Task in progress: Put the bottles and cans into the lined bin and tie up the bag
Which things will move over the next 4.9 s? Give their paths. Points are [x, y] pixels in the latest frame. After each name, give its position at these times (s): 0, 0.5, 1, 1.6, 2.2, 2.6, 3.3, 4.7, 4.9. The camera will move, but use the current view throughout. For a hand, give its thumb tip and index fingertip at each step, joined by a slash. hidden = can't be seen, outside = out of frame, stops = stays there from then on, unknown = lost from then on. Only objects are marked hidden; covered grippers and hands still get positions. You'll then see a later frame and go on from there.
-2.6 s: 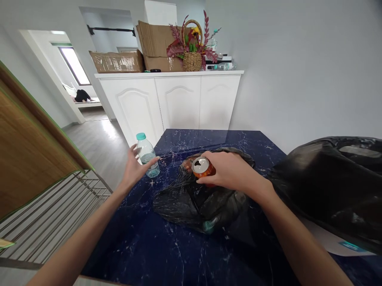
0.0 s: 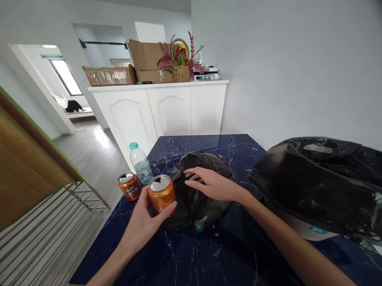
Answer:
orange soda can: [162, 194] [107, 207] [119, 197] [122, 196] stops
clear water bottle with teal cap: hidden hidden [215, 209] [188, 191] [88, 231] [103, 213] [101, 208] stops
loose black plastic bag: [200, 196] [200, 196] [200, 196] [200, 196] [200, 196] [200, 196] [206, 203] [210, 232] [207, 234]
left hand: [172, 200]/[162, 184] [123, 206]/[106, 202] [134, 204]/[110, 196] [184, 203]/[177, 183] [86, 222]/[85, 213] [106, 205]/[97, 198] [192, 232]/[203, 220] [203, 228]/[209, 209] [179, 210]/[177, 200]
right hand: [185, 184]/[181, 174] [216, 195]/[198, 190] [231, 212]/[207, 205] [184, 211]/[182, 181] [202, 237]/[188, 210] [230, 196]/[224, 174] [251, 217]/[251, 199] [228, 211]/[225, 192] [237, 212]/[233, 202]

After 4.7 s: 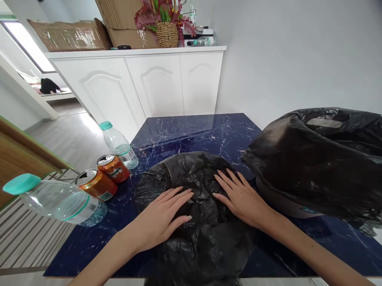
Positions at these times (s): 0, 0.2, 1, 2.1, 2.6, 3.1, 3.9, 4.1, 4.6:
loose black plastic bag: [197, 216] [193, 218] [197, 219] [187, 191] [209, 219] [178, 208] [177, 196] [182, 195] [178, 195]
left hand: [186, 217]/[194, 196] [161, 200]/[160, 188] outside/[175, 234] [197, 191]/[197, 173] [189, 222]/[199, 204] [159, 237]/[167, 233] [156, 190]/[163, 176] [173, 197]/[184, 182] [170, 187]/[176, 182]
right hand: [215, 197]/[213, 176] [224, 197]/[221, 186] [241, 240]/[226, 203] [211, 197]/[206, 178] [227, 228]/[218, 199] [185, 194]/[183, 175] [191, 187]/[186, 181] [188, 187]/[179, 177] [188, 189]/[182, 177]

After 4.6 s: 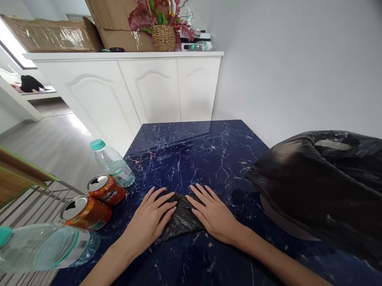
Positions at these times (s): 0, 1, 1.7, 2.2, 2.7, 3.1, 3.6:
loose black plastic bag: [182, 216] [218, 170] [227, 162] [245, 159] [240, 163] stops
left hand: [174, 210]/[179, 202] [223, 164]/[215, 151] [220, 174]/[222, 162] [246, 168]/[249, 155] [206, 213]/[208, 190] [148, 261]/[150, 233] [147, 263]/[150, 233]
right hand: [194, 211]/[185, 196] [247, 230]/[237, 210] [243, 233]/[234, 210] [241, 229]/[232, 208] [243, 232]/[236, 211] [231, 258]/[226, 230] [231, 261]/[227, 233]

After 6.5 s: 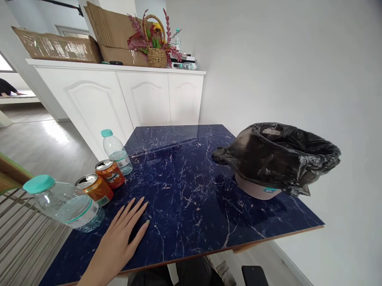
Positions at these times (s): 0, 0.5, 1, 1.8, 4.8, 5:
small bin with black liner: [278, 160] [278, 160] [278, 160] [278, 160] [265, 160] [227, 169]
left hand: [146, 226]/[149, 203] [147, 225]/[151, 203] [149, 225]/[151, 203] [150, 225]/[152, 204] [120, 226]/[135, 205] [78, 179]/[87, 168]

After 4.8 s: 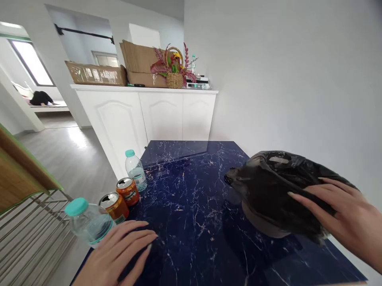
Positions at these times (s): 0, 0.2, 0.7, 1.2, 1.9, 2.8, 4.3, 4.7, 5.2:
clear water bottle with teal cap: [135, 171] [135, 171] [137, 172] [184, 109] [205, 177] hidden [221, 198] stops
clear water bottle with teal cap: [91, 223] [91, 223] [91, 223] [91, 223] [91, 223] [91, 223] [183, 150] [223, 181] [222, 187]
small bin with black liner: [289, 193] [248, 199] [213, 191] stops
left hand: [145, 253]/[161, 233] [117, 205]/[123, 193] [138, 158]/[133, 155] [173, 84]/[148, 70] [207, 172]/[204, 167] [157, 208]/[161, 182] [167, 132]/[159, 114] [232, 183]/[236, 173] [210, 180]/[218, 168]
right hand: [305, 205]/[294, 197] [262, 218]/[260, 212] [260, 207]/[254, 188] [274, 188]/[268, 174] [251, 195]/[246, 175] [251, 205]/[238, 184] [250, 198]/[242, 185] [248, 196]/[239, 186] [239, 192]/[229, 179]

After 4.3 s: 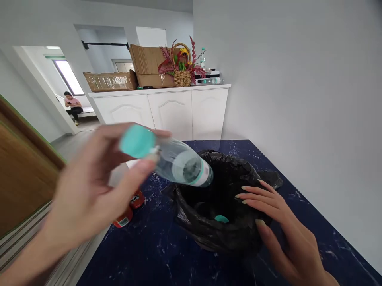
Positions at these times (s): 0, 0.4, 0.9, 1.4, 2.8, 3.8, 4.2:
orange soda can: [137, 199] [137, 199] [137, 199] [137, 199] hidden [120, 155] [222, 166]
orange soda can: [123, 217] [123, 217] [123, 217] [123, 217] [204, 193] stops
clear water bottle with teal cap: [174, 160] [226, 193] [224, 201] [226, 203] [226, 203] [226, 203] hidden
left hand: [138, 148]/[142, 122] [232, 202]/[238, 188] [201, 199]/[214, 184] [114, 215]/[106, 195] [204, 200]/[209, 169] [132, 159]/[122, 135] [230, 182]/[232, 155]
right hand: [256, 222]/[244, 205] [254, 219]/[241, 206] [238, 217]/[226, 199] [239, 276]/[220, 247] [261, 225]/[248, 214] [248, 232]/[236, 217] [251, 230]/[237, 212]

